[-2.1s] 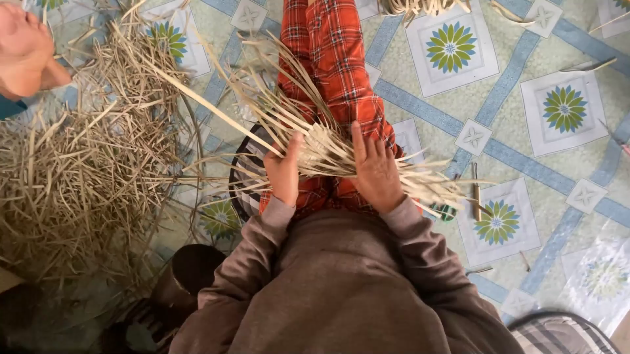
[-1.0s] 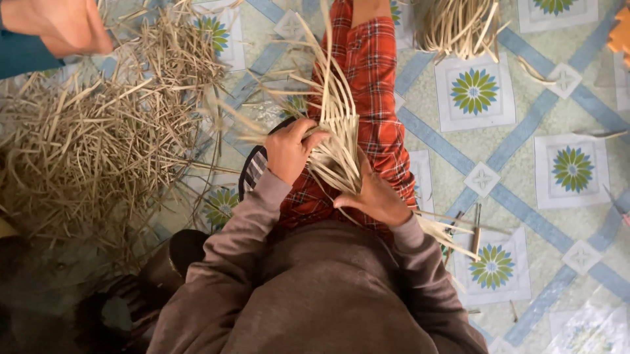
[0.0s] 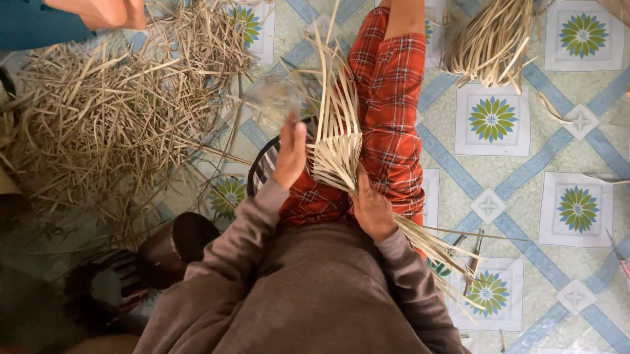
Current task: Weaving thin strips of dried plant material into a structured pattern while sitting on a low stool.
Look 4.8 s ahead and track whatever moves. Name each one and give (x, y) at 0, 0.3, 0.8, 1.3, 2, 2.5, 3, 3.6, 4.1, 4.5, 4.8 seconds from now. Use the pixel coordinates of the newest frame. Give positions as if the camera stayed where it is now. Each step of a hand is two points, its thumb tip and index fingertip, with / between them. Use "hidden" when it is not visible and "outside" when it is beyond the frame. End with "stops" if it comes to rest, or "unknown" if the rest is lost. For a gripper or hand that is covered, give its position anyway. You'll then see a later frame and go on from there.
partly woven piece of dried plant strips: (337, 154) (338, 155) (344, 152) (353, 146) (353, 146) (355, 145) (355, 145) (360, 143) stops
left hand: (303, 116)/(297, 101) (320, 126)/(322, 128) (302, 147)/(293, 121) (308, 168)/(301, 160) (315, 154)/(320, 163) (334, 161)/(325, 150) (348, 143)/(341, 144) (355, 123)/(334, 106) (289, 119)/(294, 139) (319, 147)/(317, 145) (346, 136)/(340, 136)
right hand: (351, 194)/(360, 165) (350, 195)/(359, 166) (352, 192)/(366, 163) (355, 188)/(364, 172) (355, 187)/(355, 177) (353, 187)/(357, 172) (354, 187)/(358, 172) (355, 188)/(364, 168) (384, 179)/(392, 151) stops

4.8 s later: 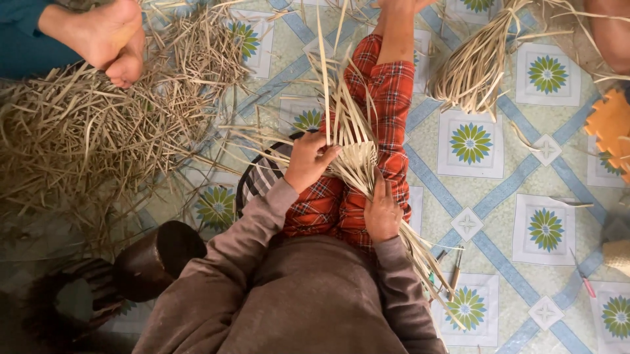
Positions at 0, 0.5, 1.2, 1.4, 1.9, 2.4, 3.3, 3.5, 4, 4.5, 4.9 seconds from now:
partly woven piece of dried plant strips: (354, 158) (355, 161) (354, 160) (355, 161) (342, 165) (340, 175) (363, 156) (355, 157) stops
left hand: (340, 150)/(333, 149) (352, 151)/(345, 152) (356, 145)/(345, 147) (360, 146)/(346, 154) (343, 156)/(338, 157) (335, 158)/(326, 167) (356, 198)/(354, 198) (348, 154)/(331, 131) (288, 128)/(279, 105) (341, 173)/(326, 166) (347, 168)/(334, 163)
right hand: (373, 192)/(379, 167) (371, 195)/(378, 167) (365, 199)/(373, 170) (365, 199)/(373, 170) (371, 193)/(367, 170) (336, 229)/(369, 173) (355, 176)/(353, 176) (348, 188)/(346, 189) (349, 200)/(343, 200) stops

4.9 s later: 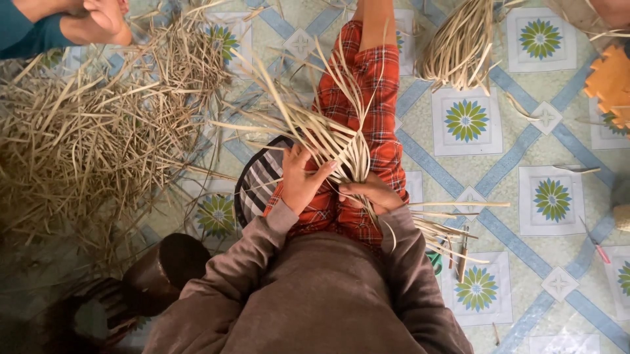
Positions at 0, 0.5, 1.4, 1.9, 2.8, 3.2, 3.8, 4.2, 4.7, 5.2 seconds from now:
left hand: (337, 161)/(324, 158) (345, 159)/(336, 148) (347, 143)/(325, 139) (327, 130)/(324, 126) (329, 162)/(321, 165) (332, 152)/(290, 132) (336, 139)/(272, 110) (343, 136)/(301, 95) (318, 141)/(269, 117) (319, 150)/(316, 149)
right hand: (343, 190)/(338, 194) (344, 190)/(340, 196) (337, 188)/(343, 177) (342, 182)/(342, 189) (339, 180)/(338, 188) (338, 181)/(337, 188) (338, 183)/(337, 185) (337, 184)/(339, 182) (327, 178)/(358, 154) (348, 184)/(369, 156)

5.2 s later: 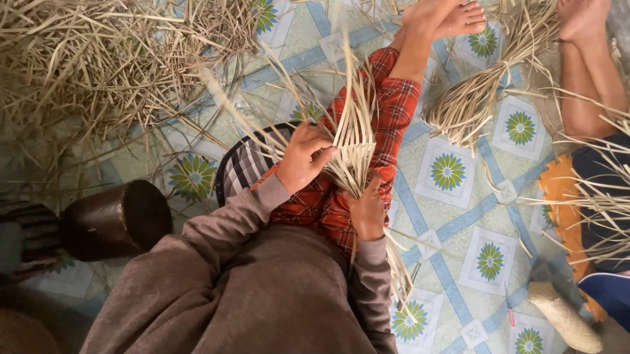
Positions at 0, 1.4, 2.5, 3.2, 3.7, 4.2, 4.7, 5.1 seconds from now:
partly woven piece of dried plant strips: (351, 157) (350, 156) (354, 158) (345, 159) (338, 158) (348, 158) (347, 162) (353, 159)
left hand: (339, 151)/(335, 149) (354, 148)/(340, 150) (351, 149)/(349, 143) (318, 104)/(293, 72) (271, 100)/(261, 81) (345, 154)/(354, 127) (347, 152)/(351, 147) (349, 162)/(343, 158)
right hand: (346, 192)/(373, 173) (344, 191)/(359, 178) (348, 190)/(364, 176) (370, 187)/(370, 159) (344, 190)/(346, 187) (345, 186)/(343, 194) (350, 189)/(360, 171) (383, 183)/(382, 155)

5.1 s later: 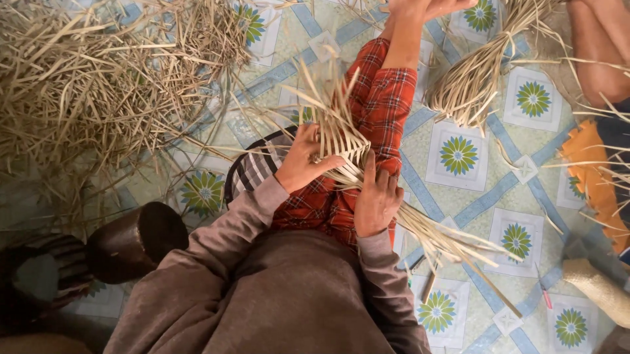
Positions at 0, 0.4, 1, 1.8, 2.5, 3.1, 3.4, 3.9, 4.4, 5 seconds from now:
partly woven piece of dried plant strips: (345, 157) (338, 165) (340, 154) (342, 164) (329, 140) (341, 162) (346, 174) (363, 197) (384, 226) (385, 239)
left hand: (339, 161)/(334, 157) (318, 166)/(321, 160) (336, 159)/(334, 153) (327, 166)/(323, 161) (316, 120)/(295, 128) (327, 154)/(313, 164) (346, 180)/(347, 170) (374, 212)/(362, 203) (337, 253)/(357, 260) (365, 271)/(373, 273)
right hand: (380, 178)/(374, 149) (349, 212)/(375, 173) (402, 233)/(399, 203) (337, 217)/(372, 181) (380, 180)/(380, 160) (376, 227)/(389, 199) (351, 261)/(396, 212) (353, 218)/(383, 198) (363, 218)/(373, 215) (367, 226)/(385, 221)

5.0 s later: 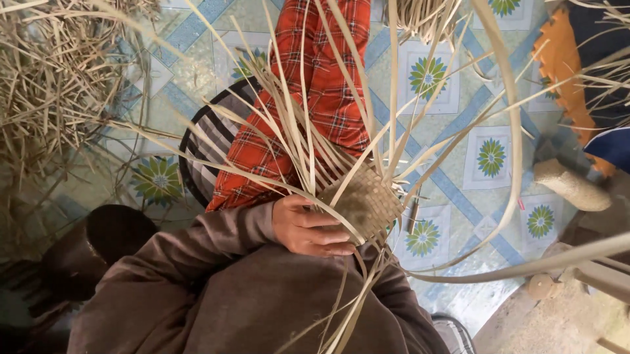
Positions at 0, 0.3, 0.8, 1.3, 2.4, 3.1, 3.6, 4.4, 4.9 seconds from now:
partly woven piece of dried plant strips: (364, 202) (342, 153) (315, 143) (310, 149) (312, 152) (309, 138) (291, 131) stops
left hand: (347, 250)/(355, 252) (324, 169)/(322, 168) (297, 151)/(283, 141) (369, 168)/(358, 150) (337, 144)/(352, 105) (412, 180)/(416, 161) (400, 151)/(400, 144) (402, 152)/(403, 142) (403, 134)/(403, 124)
right hand: (345, 182)/(362, 173) (332, 170)/(355, 153) (300, 187)/(339, 139) (331, 170)/(334, 149) (345, 195)/(354, 157) (392, 134)/(398, 120) (437, 53)/(438, 46) (464, 12)/(458, 16) (454, 47)/(452, 47)

